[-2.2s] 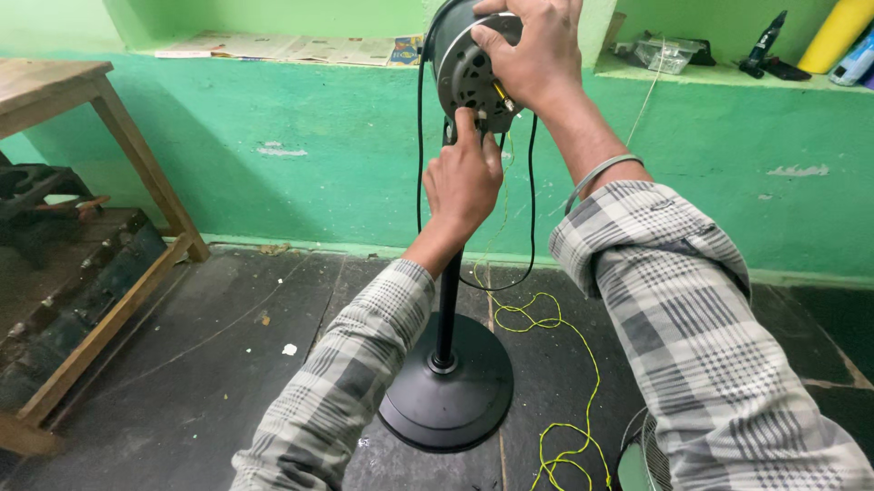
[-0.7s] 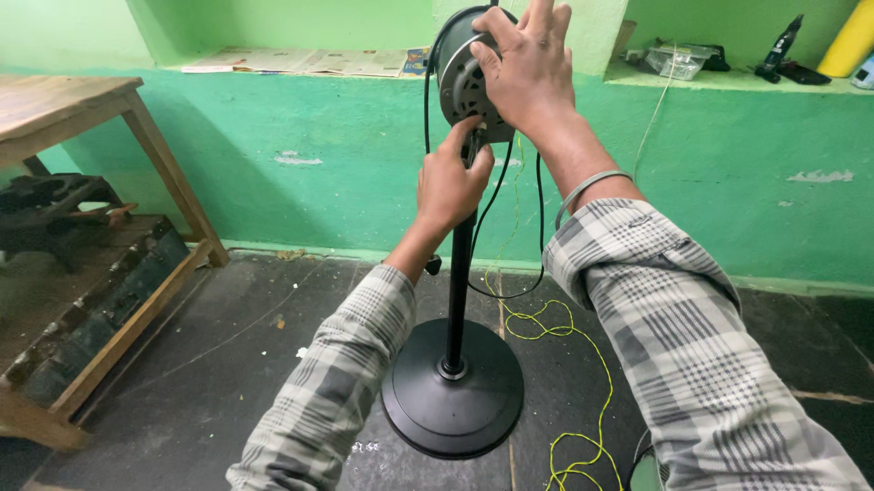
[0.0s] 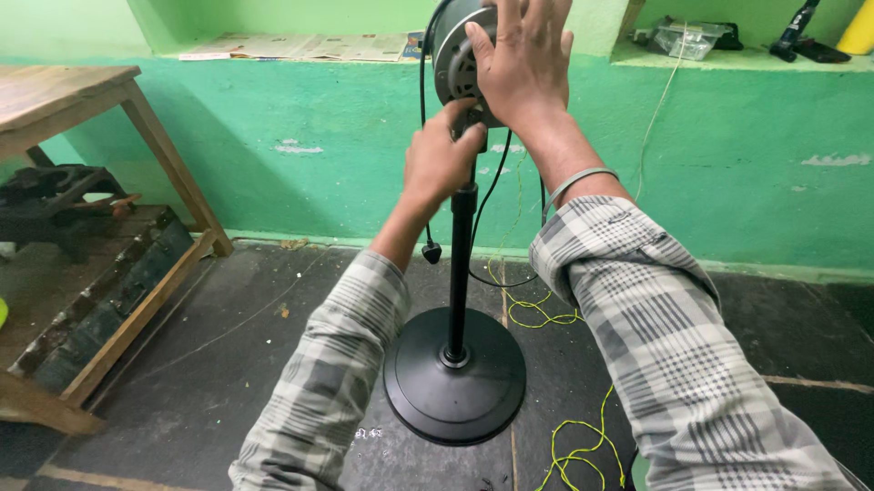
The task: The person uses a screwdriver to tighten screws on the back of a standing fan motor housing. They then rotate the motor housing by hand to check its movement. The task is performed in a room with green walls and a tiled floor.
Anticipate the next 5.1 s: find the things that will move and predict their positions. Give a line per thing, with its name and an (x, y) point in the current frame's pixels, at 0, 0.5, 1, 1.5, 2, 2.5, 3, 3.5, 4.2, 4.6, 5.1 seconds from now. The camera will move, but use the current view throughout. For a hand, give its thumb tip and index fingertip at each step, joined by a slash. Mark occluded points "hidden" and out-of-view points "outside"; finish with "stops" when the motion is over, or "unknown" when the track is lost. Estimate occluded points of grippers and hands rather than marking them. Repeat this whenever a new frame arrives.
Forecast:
black-handled hand tool: (466, 124) (471, 126) (482, 136) (481, 134) hidden hidden hidden hidden hidden hidden (473, 128)
left hand: (479, 129)/(471, 100) (481, 131)/(471, 101) (485, 153)/(476, 106) (485, 151)/(470, 102) (484, 149)/(474, 103) (475, 164)/(472, 105) (477, 162)/(475, 107) (479, 157)/(476, 103) (477, 156)/(475, 100) (479, 157)/(473, 103) (480, 148)/(464, 101)
right hand: (472, 30)/outside (474, 33)/(507, 2) (457, 27)/(504, 3) (462, 24)/(508, 0) (465, 28)/outside (464, 29)/outside (457, 42)/outside (465, 45)/(508, 3) (463, 39)/outside (464, 44)/outside (476, 72)/(504, 2)

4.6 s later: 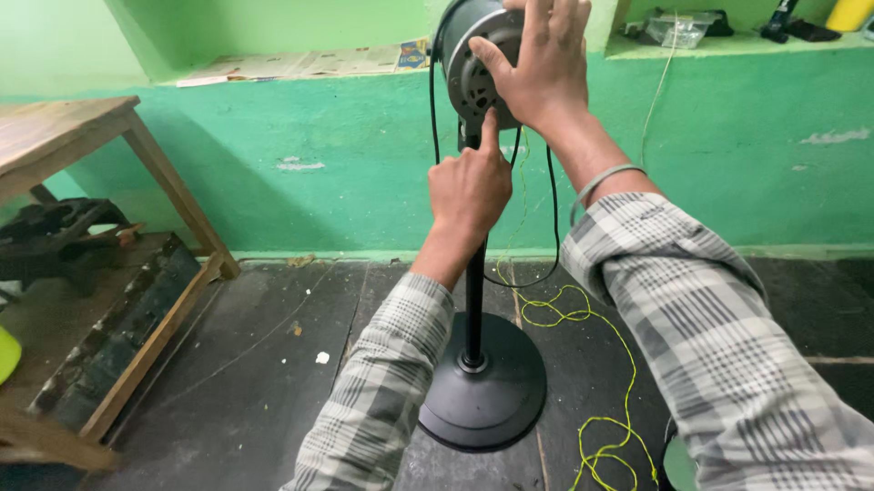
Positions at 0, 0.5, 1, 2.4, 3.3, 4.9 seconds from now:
black-handled hand tool: hidden (489, 135) (490, 145) (490, 135) (494, 137) (472, 128)
left hand: (495, 164)/(489, 109) (497, 155)/(480, 108) (494, 162)/(484, 110) (496, 145)/(484, 107) (493, 148)/(490, 105) (472, 142)/(465, 104)
right hand: (480, 52)/(520, 6) (491, 78)/(520, 9) (494, 79)/(528, 10) (492, 78)/(523, 11) (490, 75)/(521, 12) (484, 77)/(514, 61)

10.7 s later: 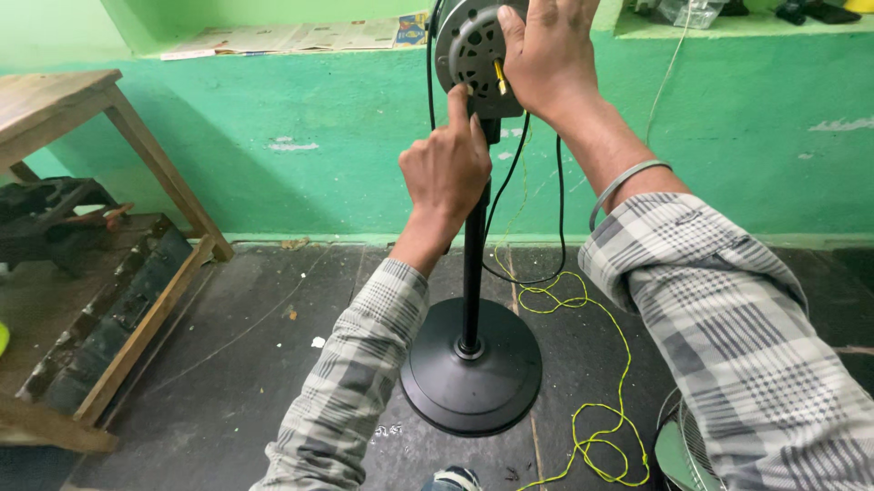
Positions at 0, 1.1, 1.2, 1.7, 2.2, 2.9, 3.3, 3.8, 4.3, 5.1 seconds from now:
grey fan motor housing: (482, 49) (479, 44) (479, 44) (483, 43) (486, 38) (484, 41) (482, 35) (483, 36) (484, 31) (482, 40)
left hand: (476, 119)/(459, 87) (474, 116)/(459, 84) (475, 114)/(460, 82) (479, 113)/(463, 80) (480, 108)/(468, 77) (478, 112)/(462, 81) (484, 108)/(466, 75) (481, 114)/(464, 79) (475, 126)/(460, 96) (473, 100)/(458, 74)

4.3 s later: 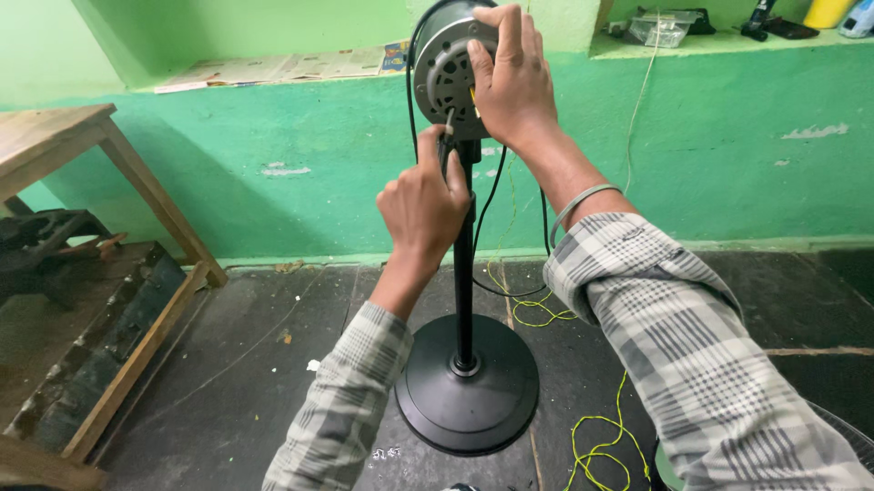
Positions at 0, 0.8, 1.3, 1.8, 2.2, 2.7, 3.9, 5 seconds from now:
black-handled hand tool: (447, 145) (446, 125) (449, 127) (439, 130) (430, 132) (422, 135) (473, 126) (440, 120)
left hand: (452, 155)/(437, 128) (450, 131)/(435, 108) (447, 135)/(439, 110) (446, 135)/(434, 109) (445, 130)/(432, 101) (435, 131)/(430, 106) (453, 136)/(449, 127) (435, 135)/(429, 118)
right hand: (472, 44)/(485, 18) (473, 47)/(495, 19) (471, 49)/(493, 34) stops

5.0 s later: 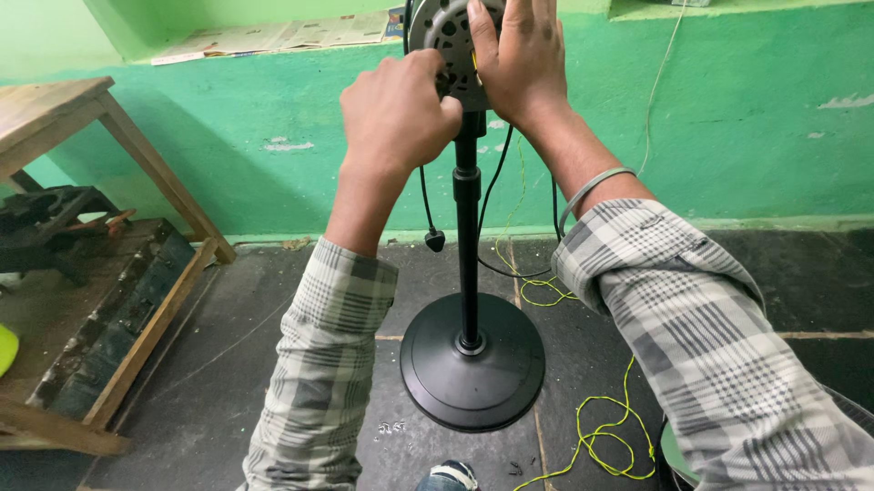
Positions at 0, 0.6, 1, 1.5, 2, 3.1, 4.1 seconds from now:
black-handled hand tool: (442, 86) (444, 94) (446, 113) (447, 114) (452, 116) (448, 99) (445, 99)
left hand: (437, 103)/(431, 84) (450, 122)/(445, 89) (449, 138)/(447, 85) (451, 149)/(447, 89) (451, 135)/(446, 99) (439, 118)/(435, 81) (451, 107)/(436, 75)
right hand: (478, 12)/outside (473, 7)/outside (462, 11)/outside (462, 13)/outside (457, 19)/outside (445, 27)/outside (450, 28)/outside

